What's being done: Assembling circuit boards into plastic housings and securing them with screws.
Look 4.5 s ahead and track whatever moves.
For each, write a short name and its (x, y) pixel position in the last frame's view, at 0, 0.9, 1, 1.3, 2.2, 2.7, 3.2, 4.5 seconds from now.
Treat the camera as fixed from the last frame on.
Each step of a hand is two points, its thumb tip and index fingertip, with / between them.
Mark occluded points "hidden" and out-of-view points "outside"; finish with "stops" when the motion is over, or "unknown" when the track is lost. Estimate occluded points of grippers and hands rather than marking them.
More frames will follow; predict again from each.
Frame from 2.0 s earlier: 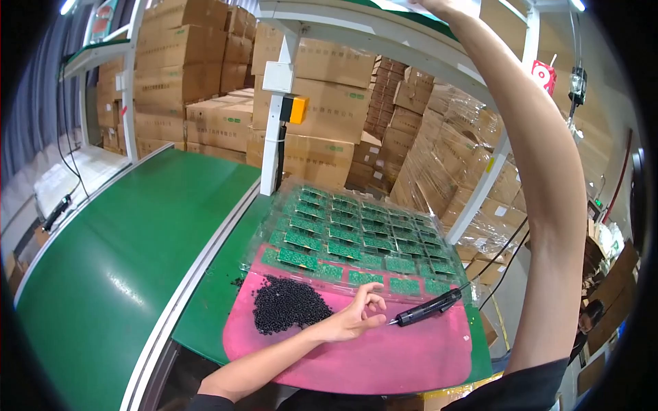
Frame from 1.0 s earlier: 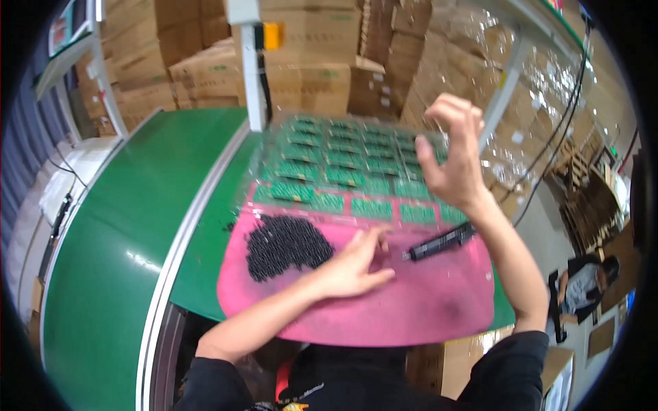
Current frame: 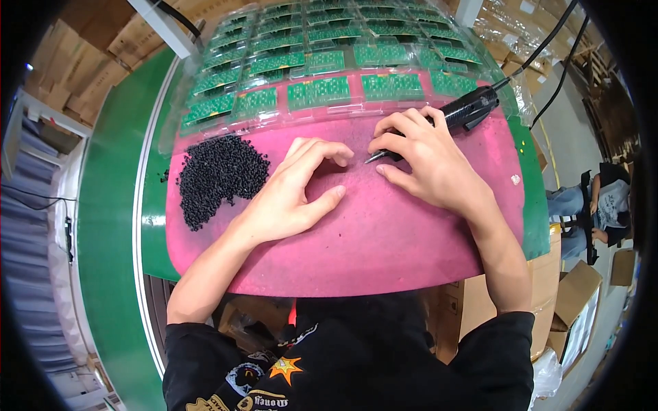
left hand: (339, 192)/(346, 157) (344, 202)/(357, 168) (344, 202)/(357, 168) (344, 202)/(356, 169) (346, 204)/(357, 172) (347, 207)/(358, 173) (347, 210)/(361, 175) (347, 213)/(360, 177)
right hand: (388, 166)/(380, 149) (387, 160)/(388, 146) (387, 160)/(387, 146) (388, 158)/(387, 144) (389, 159)/(389, 151) (393, 139)/(396, 136) (390, 154)/(388, 144) (395, 154)/(387, 143)

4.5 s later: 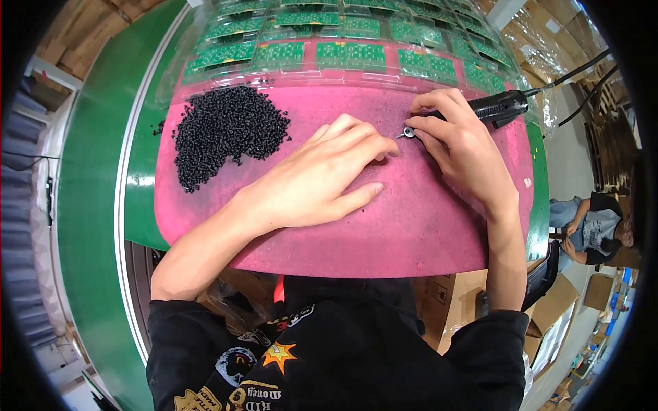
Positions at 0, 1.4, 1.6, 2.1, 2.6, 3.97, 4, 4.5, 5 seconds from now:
black plastic housing: (543, 275) (543, 275) (543, 275) (543, 275) (543, 275) (398, 221) (395, 220) (394, 225) (397, 237)
green circuit board: (484, 79) (484, 79) (484, 79) (484, 79) (484, 79) (484, 79) (484, 79) (476, 75) (427, 146)
left hand: (370, 188)/(389, 151) (371, 190)/(389, 154) (372, 191)/(390, 153) (368, 190)/(386, 154) (353, 185)/(370, 156) (341, 179)/(349, 146) (332, 171)/(337, 144) (337, 167)/(334, 150) (369, 158)/(391, 83)
right hand: (425, 134)/(419, 122) (422, 130)/(421, 122) (422, 128)/(423, 120) (419, 128)/(413, 116) (603, 175)/(597, 167) (507, 270)/(514, 264) (509, 253)/(516, 244) (486, 64)/(487, 57) (461, 131)/(466, 122)

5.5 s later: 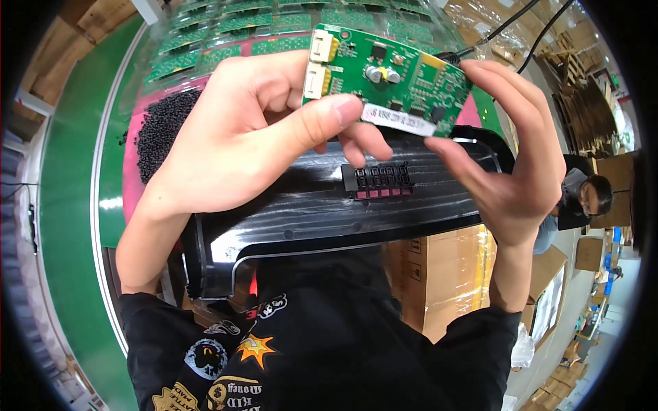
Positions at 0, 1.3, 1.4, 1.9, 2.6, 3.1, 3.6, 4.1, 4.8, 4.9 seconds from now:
black electric screwdriver: (448, 60) (448, 60) (448, 60) (448, 60) (364, 35) (506, 164) (528, 222) (525, 229) (509, 209) (523, 193)
green circuit board: (387, 82) (379, 180) stops
few small black screws: hidden hidden hidden hidden (220, 115) (355, 166) (364, 181) (382, 174) (391, 170) hidden
left hand: (355, 97)/(374, 97) (340, 205)/(348, 158) (340, 204)/(347, 157) (238, 96)/(239, 79) (214, 112)/(217, 100) (336, 166)/(354, 149) (357, 180)/(385, 140) (372, 178)/(393, 149) (353, 165)/(372, 151) (342, 127)/(357, 118)
right hand: (445, 133)/(474, 67) (414, 201)/(412, 157) (414, 201)/(411, 156) (478, 110)/(481, 75) (384, 11)/(384, 9) unknown

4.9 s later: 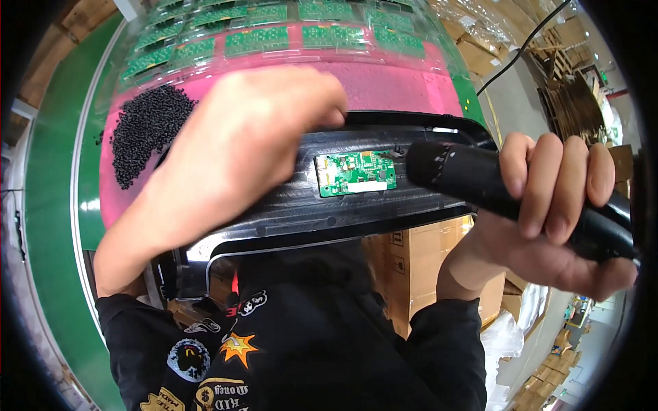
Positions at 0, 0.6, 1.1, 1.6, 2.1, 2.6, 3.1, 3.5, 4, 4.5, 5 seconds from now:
black electric screwdriver: (509, 187) (484, 120) (461, 92) (468, 178) (433, 170) (389, 127) (345, 94) (328, 74) (429, 158) (427, 192) (383, 173)
left hand: (312, 119)/(328, 109) (319, 197)/(320, 179) (312, 190)/(323, 175) (326, 179)/(330, 164) (322, 171)/(327, 155) (318, 149)/(326, 134) (313, 149)/(302, 142) (311, 155)/(303, 140) (325, 180)/(324, 157) (317, 159)/(320, 149) (317, 140)/(301, 138)
right hand: (616, 295)/(595, 186) (566, 114)/(486, 86) (528, 81)/(450, 70) (613, 262)/(592, 173) (588, 326)/(567, 159) (583, 186)/(444, 83) (504, 76)/(380, 66) (442, 52)/(351, 63) (621, 229)/(560, 131) (588, 273)/(494, 152) (501, 286)/(401, 148)

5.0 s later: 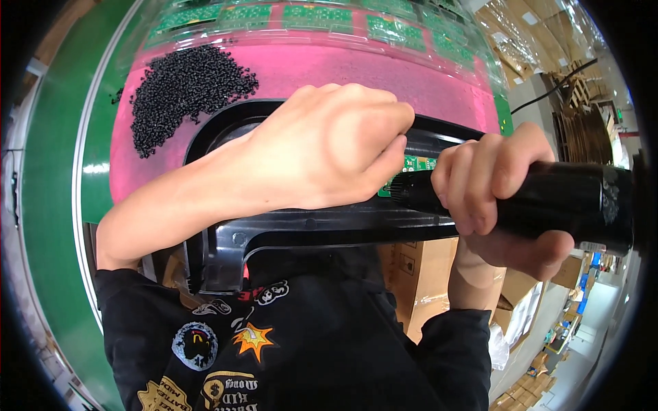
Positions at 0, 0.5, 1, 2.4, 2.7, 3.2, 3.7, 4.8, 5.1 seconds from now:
black electric screwdriver: (509, 198) (524, 222) (550, 227) (532, 222) (532, 224) (545, 228) (545, 193) (487, 87) (487, 87)
black plastic housing: (350, 214) (350, 214) (350, 214) (350, 214) (350, 214) (350, 214) (350, 214) (355, 188) (277, 139)
green circuit board: (408, 170) (408, 170) (408, 170) (408, 170) (408, 170) (408, 170) (408, 170) (412, 181) (309, 119)
left hand: (394, 138)/(376, 132) (379, 179)/(384, 163) (395, 204)/(424, 148) (393, 196)/(403, 176) (391, 190)/(393, 167) (389, 192)/(405, 166) (379, 173)/(395, 157) (220, 272)/(245, 240) (98, 299)/(106, 230)
right hand: (572, 293)/(509, 175) (604, 317)/(592, 217) (613, 302)/(598, 219) (603, 298)/(602, 241) (595, 322)/(599, 253) (604, 314)/(597, 233) (601, 212)/(555, 159) (578, 158)/(574, 135) (571, 210)/(574, 209)

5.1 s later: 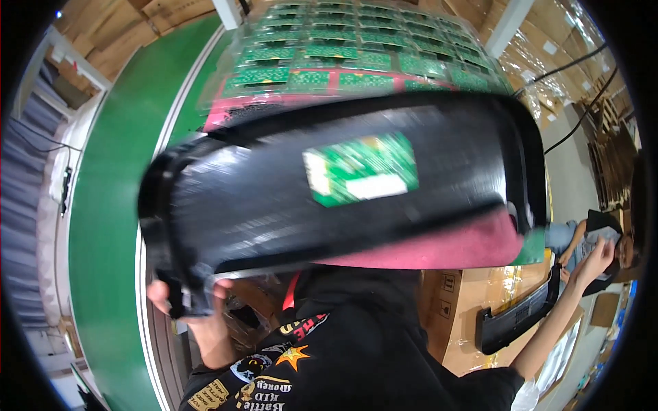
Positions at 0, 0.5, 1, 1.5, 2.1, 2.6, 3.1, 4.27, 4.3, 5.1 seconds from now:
black plastic housing: (334, 185) (103, 189) (92, 272) stops
green circuit board: (361, 170) hidden hidden hidden hidden (88, 270) stops
black plastic housing: (517, 319) (522, 311) (522, 310) (595, 252) (435, 238) (404, 225) (394, 228) (409, 244) stops
green circuit board: (331, 53) (331, 53) (331, 53) (331, 53) (331, 53) (331, 53) (329, 41) (431, 220) stops
left hand: (157, 287)/(180, 234) (99, 257)/(105, 225) (80, 198)/(63, 137) unknown
right hand: (599, 240)/(602, 238) (508, 301)/(517, 317) (512, 297)/(511, 303) (542, 302)/(556, 298) (498, 284)/(502, 280) (376, 108)/(376, 71) (351, 77)/(347, 46) (455, 243)/(462, 205) (454, 243)/(461, 205) (507, 195)/(518, 156)

